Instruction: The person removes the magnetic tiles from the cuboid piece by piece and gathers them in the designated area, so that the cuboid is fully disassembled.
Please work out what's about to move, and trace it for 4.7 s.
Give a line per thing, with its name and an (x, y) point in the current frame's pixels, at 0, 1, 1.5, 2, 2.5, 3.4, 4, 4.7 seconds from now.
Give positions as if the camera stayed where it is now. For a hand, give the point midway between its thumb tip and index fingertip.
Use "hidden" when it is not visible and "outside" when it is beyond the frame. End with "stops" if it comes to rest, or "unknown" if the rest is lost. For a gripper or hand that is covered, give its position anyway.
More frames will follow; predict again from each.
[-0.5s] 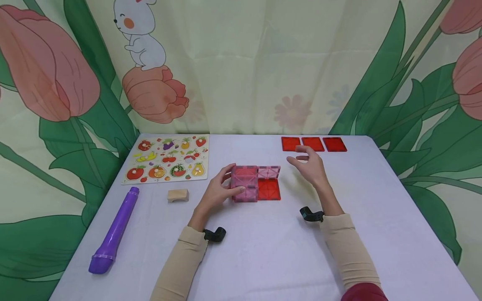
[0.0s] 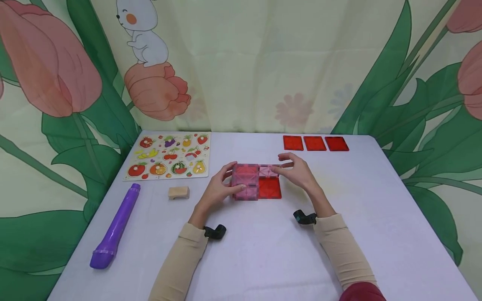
pink square magnetic tile: (269, 171) (269, 171) (269, 171) (270, 169) (274, 163) (290, 159) (295, 160) (297, 160)
right hand: (278, 162) (277, 174) (277, 174) (277, 173) (281, 169) (301, 158) (306, 159) (305, 162)

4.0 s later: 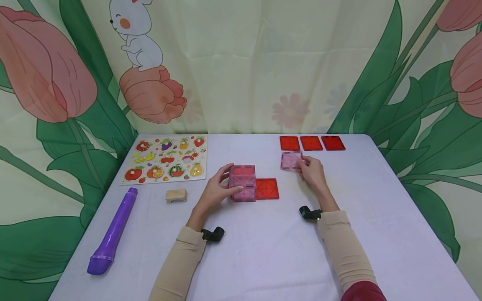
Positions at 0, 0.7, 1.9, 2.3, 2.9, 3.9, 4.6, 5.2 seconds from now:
right hand: (303, 159) (302, 162) (303, 163) (299, 160) (282, 165) (267, 186) (268, 189) (273, 184)

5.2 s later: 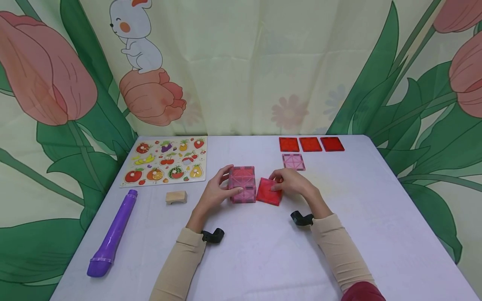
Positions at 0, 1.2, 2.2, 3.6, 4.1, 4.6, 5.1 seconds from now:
red square magnetic tile: (270, 191) (279, 175) (311, 157) (321, 161) stops
right hand: (273, 185) (288, 172) (321, 155) (330, 160) (327, 163) (327, 164) (328, 159)

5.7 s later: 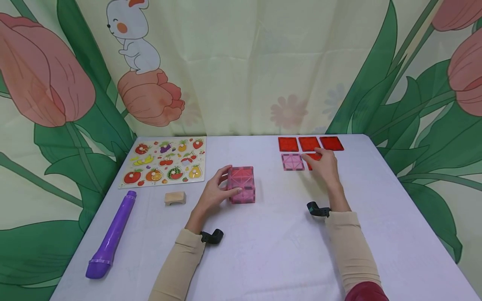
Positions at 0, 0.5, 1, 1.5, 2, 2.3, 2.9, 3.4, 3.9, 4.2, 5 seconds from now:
pink square magnetic tile: (241, 177) (241, 177) (241, 177) (241, 177) (241, 178) (241, 178) (241, 177) (241, 176) (241, 174) (243, 173) (253, 163)
right hand: (314, 152) (293, 152) (271, 160) (256, 172) (252, 174) (252, 174) (251, 173) (251, 170) (251, 170) (253, 167) (264, 158)

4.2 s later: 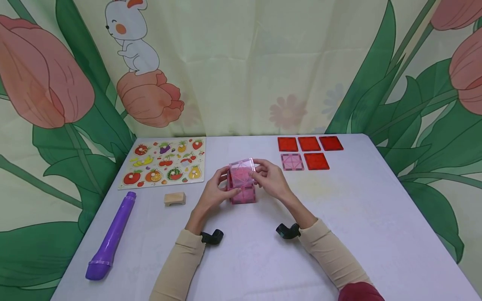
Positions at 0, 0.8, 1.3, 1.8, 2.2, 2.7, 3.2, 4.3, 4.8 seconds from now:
pink square magnetic tile: (242, 173) (252, 164) (263, 155) (285, 146) (305, 142) (325, 143) (341, 151) (344, 160) (342, 159)
right hand: (253, 167) (263, 158) (272, 156) (294, 148) (316, 143) (337, 144) (352, 152) (355, 162) (351, 163)

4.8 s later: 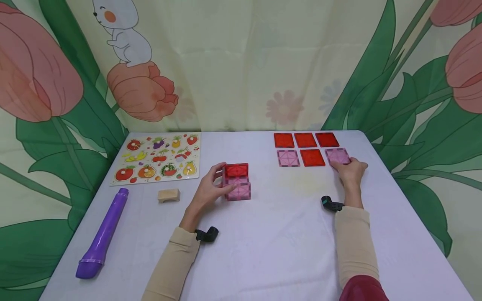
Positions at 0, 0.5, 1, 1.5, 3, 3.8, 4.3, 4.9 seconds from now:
right hand: (347, 160) (347, 159) (349, 155) (346, 148) (279, 149) (248, 177) (243, 188) (240, 196)

